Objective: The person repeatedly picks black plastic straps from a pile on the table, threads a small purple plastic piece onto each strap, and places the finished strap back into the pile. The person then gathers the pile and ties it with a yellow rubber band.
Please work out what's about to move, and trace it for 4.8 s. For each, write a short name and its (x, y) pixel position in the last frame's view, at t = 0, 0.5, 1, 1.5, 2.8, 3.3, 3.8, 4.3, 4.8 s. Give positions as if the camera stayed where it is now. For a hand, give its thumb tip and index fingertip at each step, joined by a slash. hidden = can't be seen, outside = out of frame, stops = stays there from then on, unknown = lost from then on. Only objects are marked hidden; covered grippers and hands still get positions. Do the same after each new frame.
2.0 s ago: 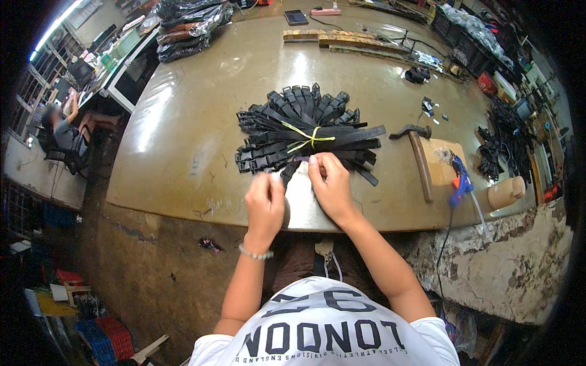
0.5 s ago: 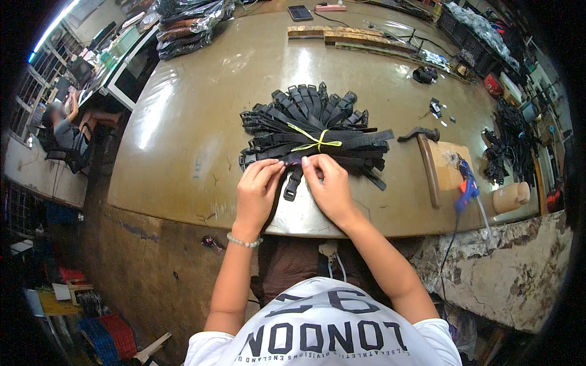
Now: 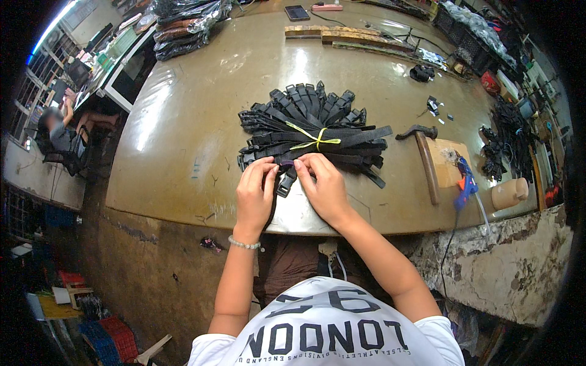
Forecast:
bundle of black buckle straps: (309, 134) (309, 134) (314, 133) (307, 137) (325, 132) stops
yellow tie band: (318, 141) (318, 141) (318, 141) (306, 147) (333, 142) (357, 149) (358, 152) (348, 135) (356, 148)
small purple piece: (287, 163) (375, 143) (432, 133) stops
left hand: (273, 171)/(271, 169) (271, 168)/(268, 166) (309, 153)/(302, 139) (308, 164)/(303, 162) (339, 144)/(341, 125) (349, 156)/(344, 130) (349, 151)/(345, 129) (348, 141)/(345, 125) (345, 141)/(340, 121)
right hand: (298, 164)/(303, 165) (293, 165)/(299, 164) (433, 130)/(432, 142) (317, 163)/(314, 153) (342, 151)/(342, 142) (386, 204)/(385, 203) (369, 195)/(366, 195) (350, 142)/(356, 134) (478, 225)/(458, 240)

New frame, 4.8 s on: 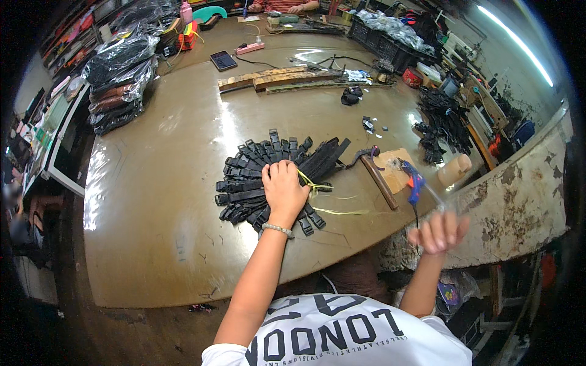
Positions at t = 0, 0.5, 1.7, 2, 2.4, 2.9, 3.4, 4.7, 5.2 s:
bundle of black buckle straps: (279, 181) (278, 178) (277, 181) (276, 179) (275, 179) (275, 178) (267, 184) (267, 201) (266, 201)
yellow tie band: (313, 187) (300, 175) (322, 198) (310, 194) (298, 179) (287, 166) (390, 111) (308, 232) (308, 232)
left hand: (301, 183)/(293, 167) (302, 179)/(292, 166) (297, 183)/(290, 169) (296, 185)/(289, 170) (295, 180)/(289, 167) (287, 169)/(277, 161) (278, 171)/(275, 159) (281, 205)/(277, 184) (286, 203)/(278, 185)
right hand: (437, 225)/(426, 239) (306, 183)/(308, 187) (368, 237)/(369, 239) (421, 249)/(426, 241) (302, 185)/(311, 186) (326, 146)/(330, 157) (514, 62)/(490, 49) (294, 213)/(290, 200) (307, 169)/(309, 149)

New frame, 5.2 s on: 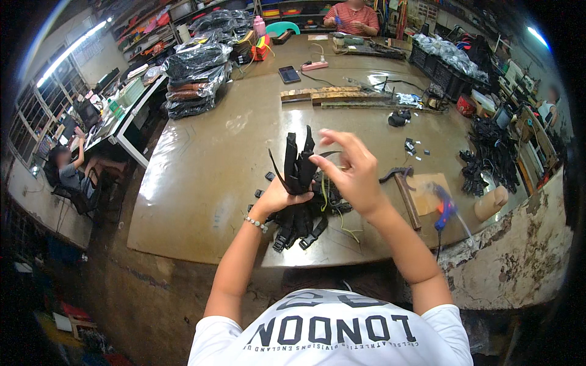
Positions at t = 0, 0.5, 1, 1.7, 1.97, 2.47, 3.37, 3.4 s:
bundle of black buckle straps: (297, 194) (296, 188) (296, 191) (301, 193) (303, 191) (301, 177) (299, 189) (300, 188)
yellow tie band: (330, 207) (330, 207) (330, 207) (323, 194) (329, 172) (346, 200) stops
single black buckle strap: hidden hidden hidden (322, 163) (326, 139) (309, 176) (348, 168) (362, 164)
left hand: (313, 199)/(310, 183) (311, 196)/(308, 184) (314, 194)/(310, 181) (313, 196)/(311, 180) (312, 192)/(313, 179) (307, 177)/(308, 170) (303, 184)/(307, 170) (303, 183)/(307, 170)
right hand: (320, 163)/(323, 147) (305, 188)/(307, 180) (315, 165)/(316, 151) (332, 146)/(334, 141) (328, 112)/(331, 113) (319, 189)/(320, 182) (384, 132)/(370, 135) (398, 126)/(382, 127)

